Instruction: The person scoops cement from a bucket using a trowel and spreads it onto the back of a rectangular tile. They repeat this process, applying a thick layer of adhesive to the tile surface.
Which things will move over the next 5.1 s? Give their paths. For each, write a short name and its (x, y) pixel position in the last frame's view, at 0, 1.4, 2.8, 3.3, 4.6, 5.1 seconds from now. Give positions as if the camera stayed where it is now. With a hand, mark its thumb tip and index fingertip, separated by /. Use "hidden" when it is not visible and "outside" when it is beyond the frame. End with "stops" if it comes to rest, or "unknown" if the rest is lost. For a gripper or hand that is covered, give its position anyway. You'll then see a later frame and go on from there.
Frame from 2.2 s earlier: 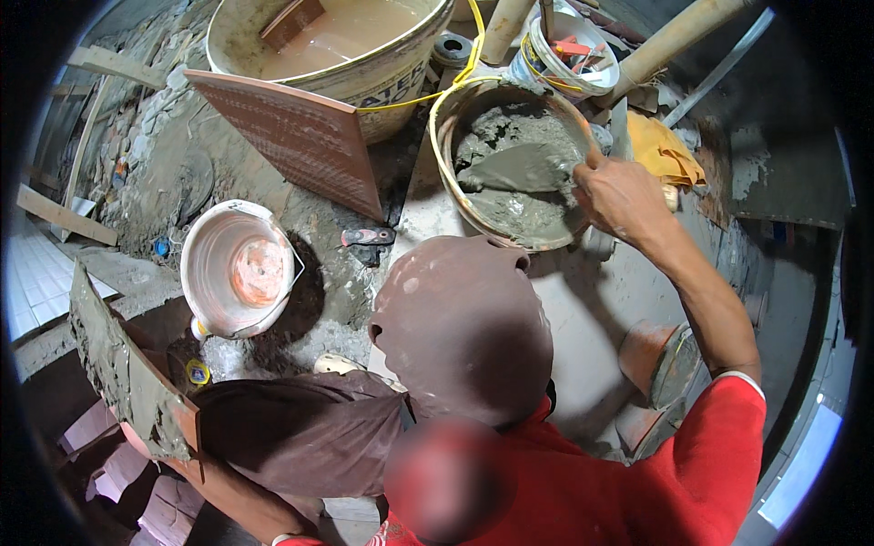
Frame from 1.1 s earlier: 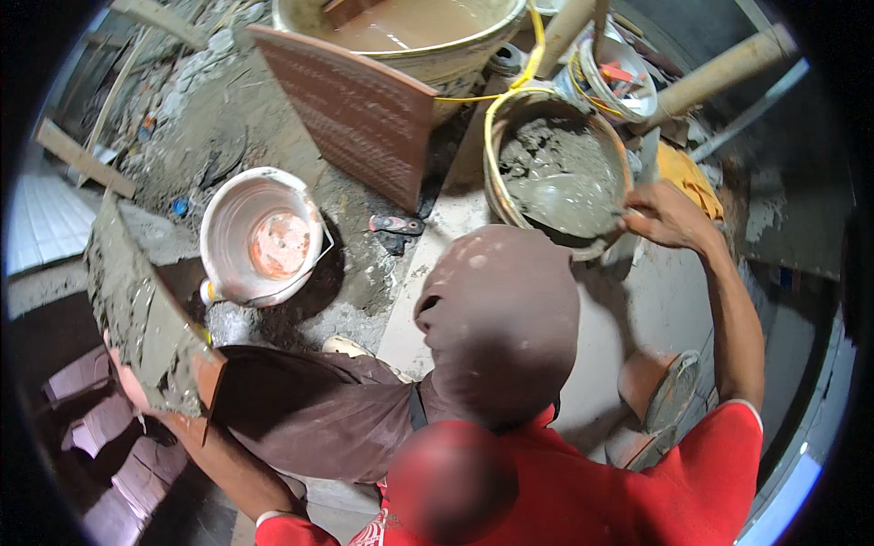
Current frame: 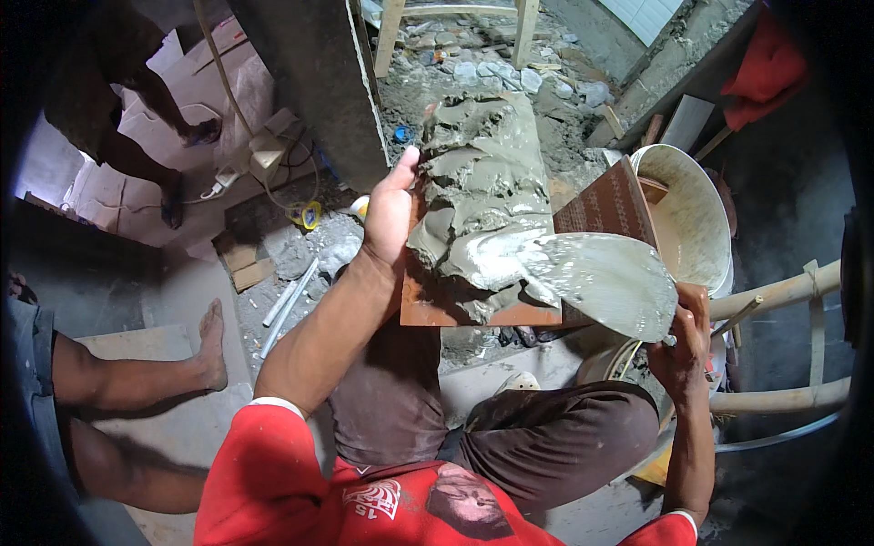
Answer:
rectangular terracotta tile coated with cement: (479, 212) (467, 193) (474, 191) (455, 209) (470, 235) (467, 229)
metal trowel: (625, 289) (577, 339) (656, 422) (746, 342) (639, 157) (636, 212)
left hand: (413, 147)/(461, 137) (396, 139)/(452, 122) (420, 124)/(507, 129) (413, 149)/(467, 147) stops
right hand: (655, 327)/(665, 303) (645, 410)/(630, 419) (670, 455)/(675, 459) (744, 422)/(742, 414) (702, 227)/(694, 239) (711, 288)/(707, 267)

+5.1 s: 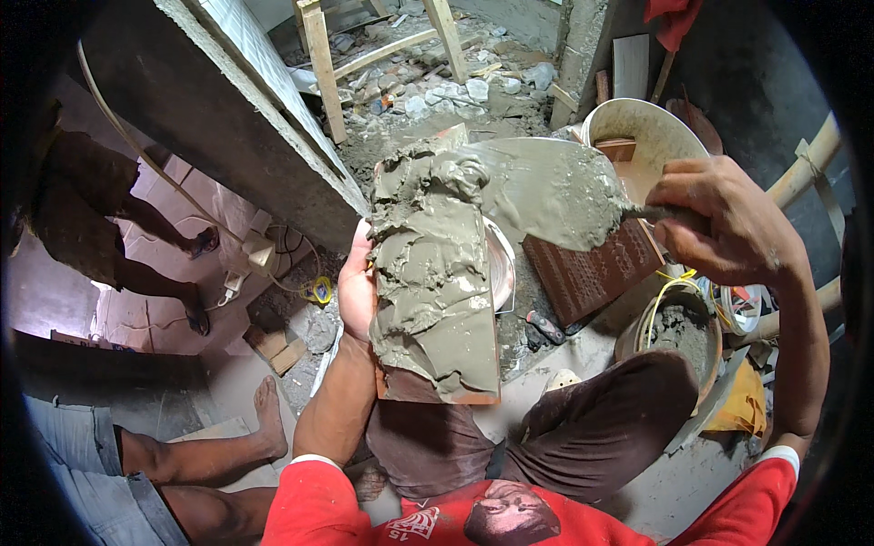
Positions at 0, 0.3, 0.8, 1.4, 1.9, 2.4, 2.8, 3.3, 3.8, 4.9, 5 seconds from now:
rectangular terracotta tile coated with cement: (432, 270) (430, 267) (432, 257) (441, 255) (435, 247) (414, 237) outside hidden hidden hidden hidden
metal trowel: (569, 195) (569, 249) (591, 281) (683, 226) hidden hidden hidden hidden hidden hidden hidden
left hand: (362, 225)/(408, 203) (360, 223)/(409, 199) (360, 217)/(406, 194) (367, 218)/(406, 193) (366, 206)/(408, 186) (320, 205)/(377, 179) (120, 83)/(213, 17) unknown
right hand: (675, 236)/(666, 216) (681, 292)/(673, 268) (705, 325)/(692, 290) (721, 334)/(723, 296) unknown

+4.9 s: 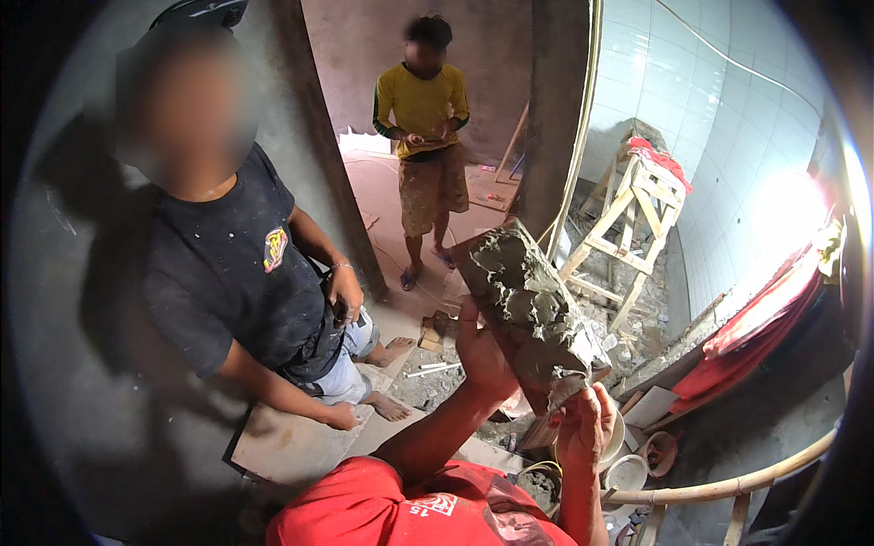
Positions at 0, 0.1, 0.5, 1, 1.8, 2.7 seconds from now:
rectangular terracotta tile coated with cement: (530, 311) (528, 311) (510, 307) (511, 315) (516, 362) (519, 306)
left hand: (468, 297)/(513, 276) (463, 299)/(514, 276) (435, 322)/(480, 286) (444, 325)/(474, 286) (513, 434)/(535, 409) (529, 318)/(558, 315)
right hand: (590, 391)/(583, 389) (602, 393)/(595, 389) (619, 388)/(609, 370) (622, 381)/(609, 364) (656, 368)/(627, 355) (627, 378)/(635, 361)

